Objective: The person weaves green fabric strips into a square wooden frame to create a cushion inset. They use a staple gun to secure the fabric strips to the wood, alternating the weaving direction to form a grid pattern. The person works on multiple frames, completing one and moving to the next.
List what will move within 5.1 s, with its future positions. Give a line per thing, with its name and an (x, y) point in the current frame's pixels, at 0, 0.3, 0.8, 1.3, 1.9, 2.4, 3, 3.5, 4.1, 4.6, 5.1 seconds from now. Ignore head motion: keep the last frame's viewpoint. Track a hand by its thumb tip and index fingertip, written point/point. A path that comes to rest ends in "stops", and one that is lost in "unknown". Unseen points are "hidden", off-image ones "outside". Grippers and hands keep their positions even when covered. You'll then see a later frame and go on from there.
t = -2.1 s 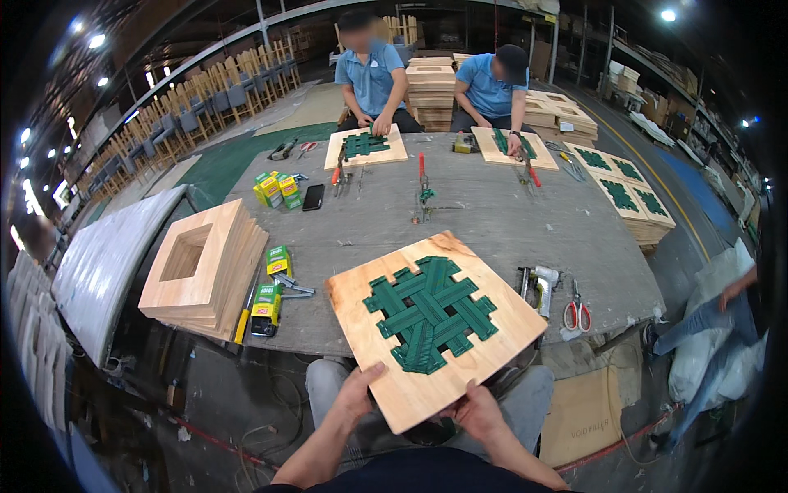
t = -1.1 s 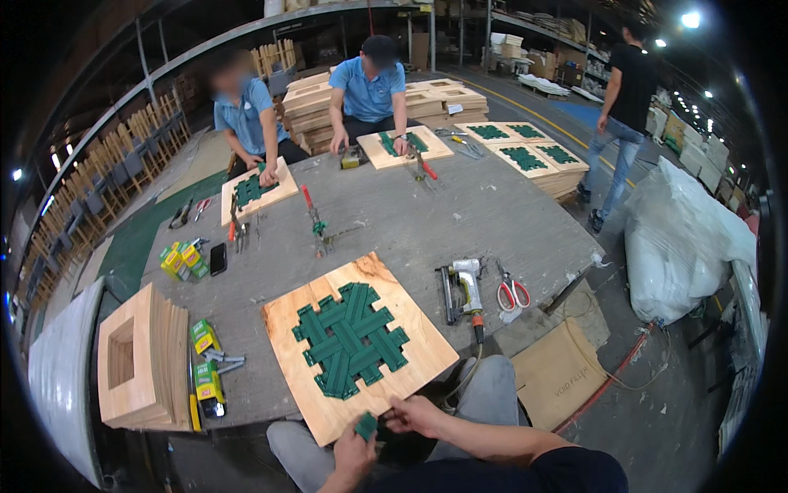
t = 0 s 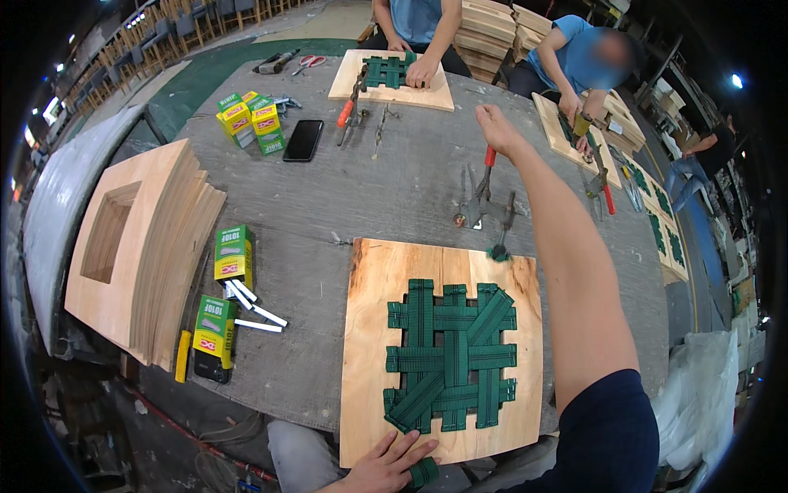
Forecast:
long green webbing strap: (422, 472) (422, 476) (417, 474) (418, 466) (407, 443) (392, 442) (455, 463) (494, 406) (455, 373) (439, 360) (439, 343)
red-handled toggle clamp: (485, 195) (491, 214) (484, 211) stops
left hand: (405, 477)/(433, 456) (405, 482)/(431, 460) (402, 479)/(427, 455) (418, 475)/(429, 458) (417, 453)/(424, 438) (402, 453)/(410, 440) (445, 454)/(446, 433) (456, 352)/(443, 343) (460, 356)/(444, 345) (425, 323)/(421, 317) (429, 326)/(422, 316)
right hand: (475, 105)/(480, 108) (464, 133)/(477, 140) (462, 132)/(474, 143) (522, 211)/(522, 198) (497, 431)/(527, 407) (483, 445)/(513, 416) (474, 484)/(473, 481) (529, 446)/(537, 434) (451, 391)/(451, 365) (477, 350)/(472, 372) (462, 324)/(459, 355)

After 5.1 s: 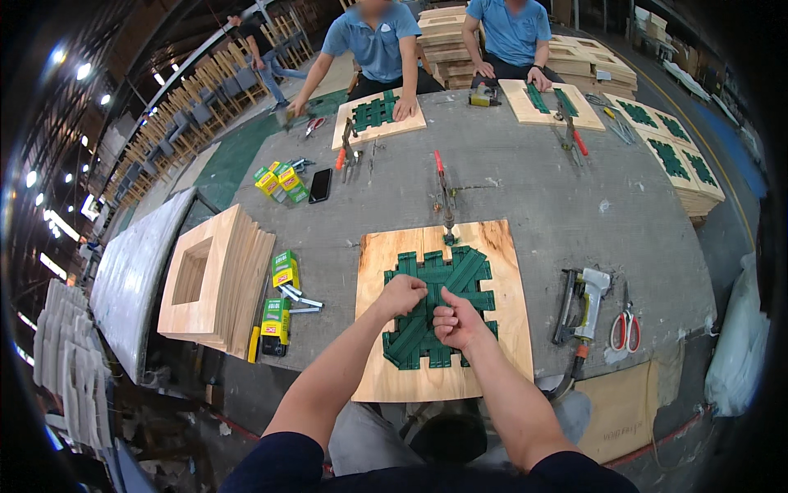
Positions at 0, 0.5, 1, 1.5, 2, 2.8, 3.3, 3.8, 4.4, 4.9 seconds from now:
long green webbing strap: (433, 303) (421, 303) (423, 303) (465, 340) (466, 349) (496, 343) (478, 333) (468, 330) stops
left hand: (424, 292)/(421, 288) (422, 288)/(421, 286) (421, 289)/(422, 289) (398, 254)/(397, 250) (401, 266)/(395, 256) (404, 260)/(397, 271) (399, 267)/(402, 273) (400, 275)/(406, 280) (388, 269)/(386, 273) (391, 271)/(383, 260)
right hand: (444, 283)/(446, 307) (451, 276)/(429, 294) (448, 277)/(433, 304) (500, 404)/(505, 398) (490, 398)/(488, 396) (560, 392)/(566, 393) (480, 303)/(479, 292) (412, 277)/(407, 268) (395, 259)/(397, 254) (397, 255)/(400, 253)

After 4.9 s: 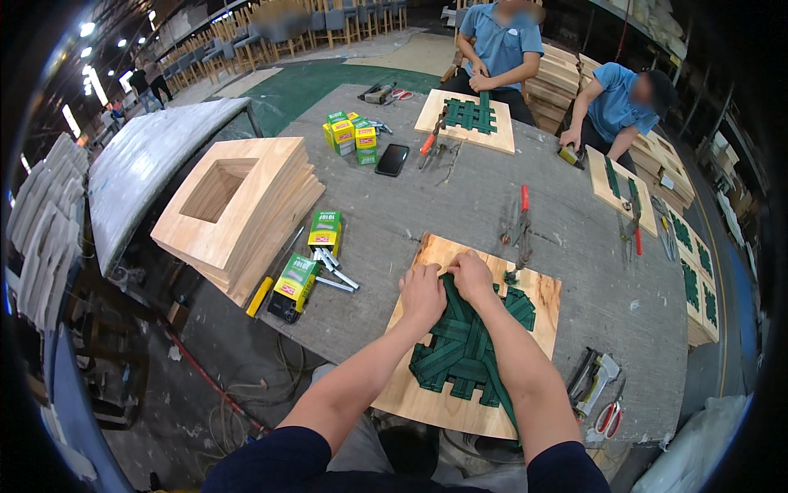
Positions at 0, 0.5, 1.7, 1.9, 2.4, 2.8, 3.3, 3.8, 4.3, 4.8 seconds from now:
long green webbing strap: (492, 366) (494, 360) (505, 370) (508, 371) (510, 373) (509, 373) (513, 373) (513, 375) stops
pneumatic staple gun: (593, 380) (593, 380) (551, 302) (488, 288) (479, 287) (476, 288) (475, 291) (478, 291) (498, 296) (588, 384)
left hand: (445, 283)/(441, 268) (452, 300)/(447, 275) (452, 301)/(447, 276) (454, 302)/(449, 277) (455, 301)/(448, 277) (452, 298)/(448, 277) (449, 299)/(447, 287) (448, 298)/(447, 288) (449, 297)/(447, 287) (436, 287)/(435, 278)
right hand: (453, 268)/(455, 267) (490, 274)/(490, 267) (543, 288)/(551, 277) (469, 271)/(476, 267) (458, 274)/(467, 271) (453, 277)/(463, 276) (452, 282)/(462, 281) (455, 280)/(464, 280) (478, 283)/(485, 280) (600, 357)/(594, 363)

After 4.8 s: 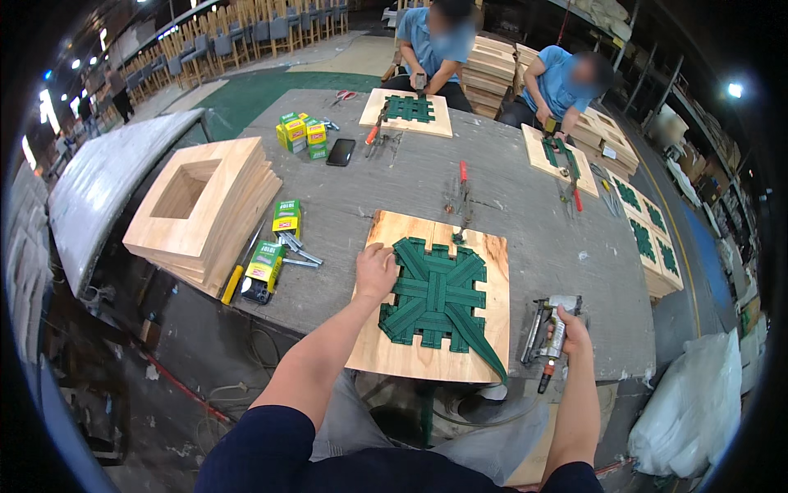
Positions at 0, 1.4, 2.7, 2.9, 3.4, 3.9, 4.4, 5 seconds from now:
square wooden frame with green webbing: (433, 293) (408, 282) stops
long green webbing strap: (474, 335) (421, 344) (431, 371) (428, 343) (429, 363) (428, 366) (429, 375) (424, 363)
left hand: (392, 256)/(390, 249) (350, 291)/(346, 278) (449, 421)/(435, 434) (422, 394)/(421, 373) (435, 348)/(439, 327) (430, 347)/(436, 330) (431, 348)/(432, 337) (425, 401)/(425, 393)
right hand: (555, 302)/(551, 309) (433, 383)/(442, 374) (434, 344)/(420, 352) (436, 343)/(425, 352) (434, 372)/(426, 383) (440, 392)/(431, 403) (442, 399)/(434, 410) (434, 390)/(430, 400)

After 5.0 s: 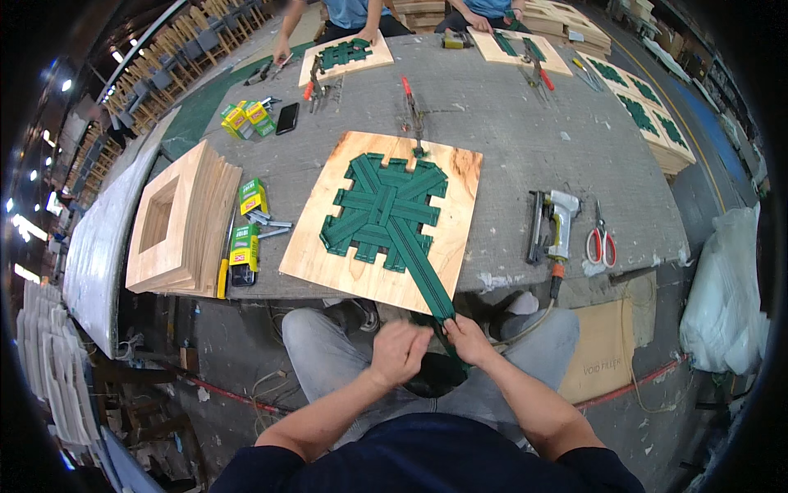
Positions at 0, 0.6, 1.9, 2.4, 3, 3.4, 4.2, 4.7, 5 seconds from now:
long green webbing strap: (432, 292) (431, 291) (438, 280) (447, 279) (450, 284) (448, 280) (394, 298) (397, 290) (398, 292)
pneumatic staple gun: (553, 224) (553, 224) (559, 211) (465, 274) (450, 278) (442, 284) (466, 281) (450, 275) (444, 277)
left hand: (429, 334)/(428, 324) (449, 312)/(459, 299) (459, 312)/(457, 299) (461, 310)/(462, 292) (464, 314)/(464, 295) (462, 315)/(460, 300) (391, 232)/(407, 238) (398, 213)/(410, 224) (399, 212)/(411, 223)
right hand: (445, 318)/(445, 330) (440, 316)/(436, 313) (553, 192)/(562, 190) (445, 276)/(450, 268) (430, 279)/(435, 277) (423, 287)/(433, 287) (447, 268)/(456, 262) (434, 268)/(443, 263) (430, 273)/(439, 273)

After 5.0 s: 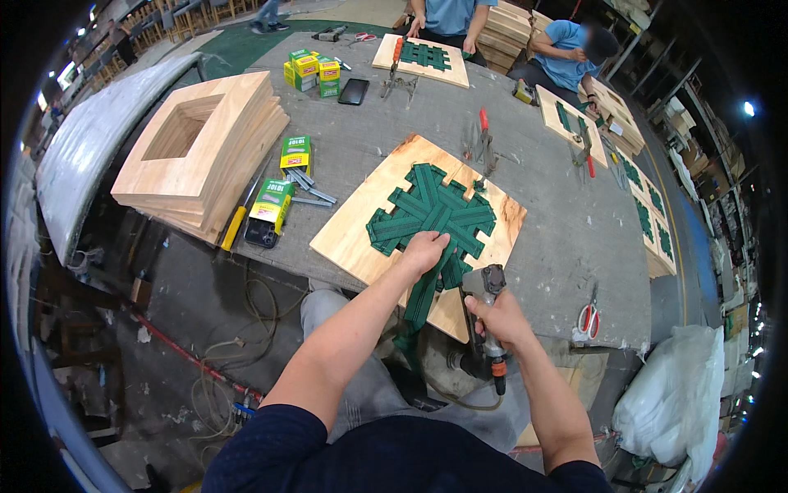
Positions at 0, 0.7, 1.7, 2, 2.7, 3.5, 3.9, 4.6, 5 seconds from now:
long green webbing strap: (419, 304) (419, 302) (448, 281) (443, 279) (432, 300) (426, 301) (427, 354) (408, 274) hidden
pneumatic staple gun: (484, 308) (483, 311) (548, 294) stops
red-handled scissors: (589, 316) (589, 316) (597, 312) (599, 315) (509, 297) (509, 298) (600, 300) hidden hidden
left hand: (449, 233)/(453, 246) (446, 232)/(450, 246) (450, 295)/(444, 286) (451, 288)/(439, 284) (461, 243)/(463, 257) (439, 259)/(443, 265) (439, 334)/(447, 325) (432, 236)/(438, 213) unknown
right hand: (467, 299)/(471, 301) (469, 300)/(473, 297) (581, 308)/(590, 312) (584, 318)/(595, 307) (495, 309)/(497, 280) (487, 303)/(495, 275) (589, 300)/(600, 292) (514, 155)/(514, 151) (476, 103)/(480, 114)

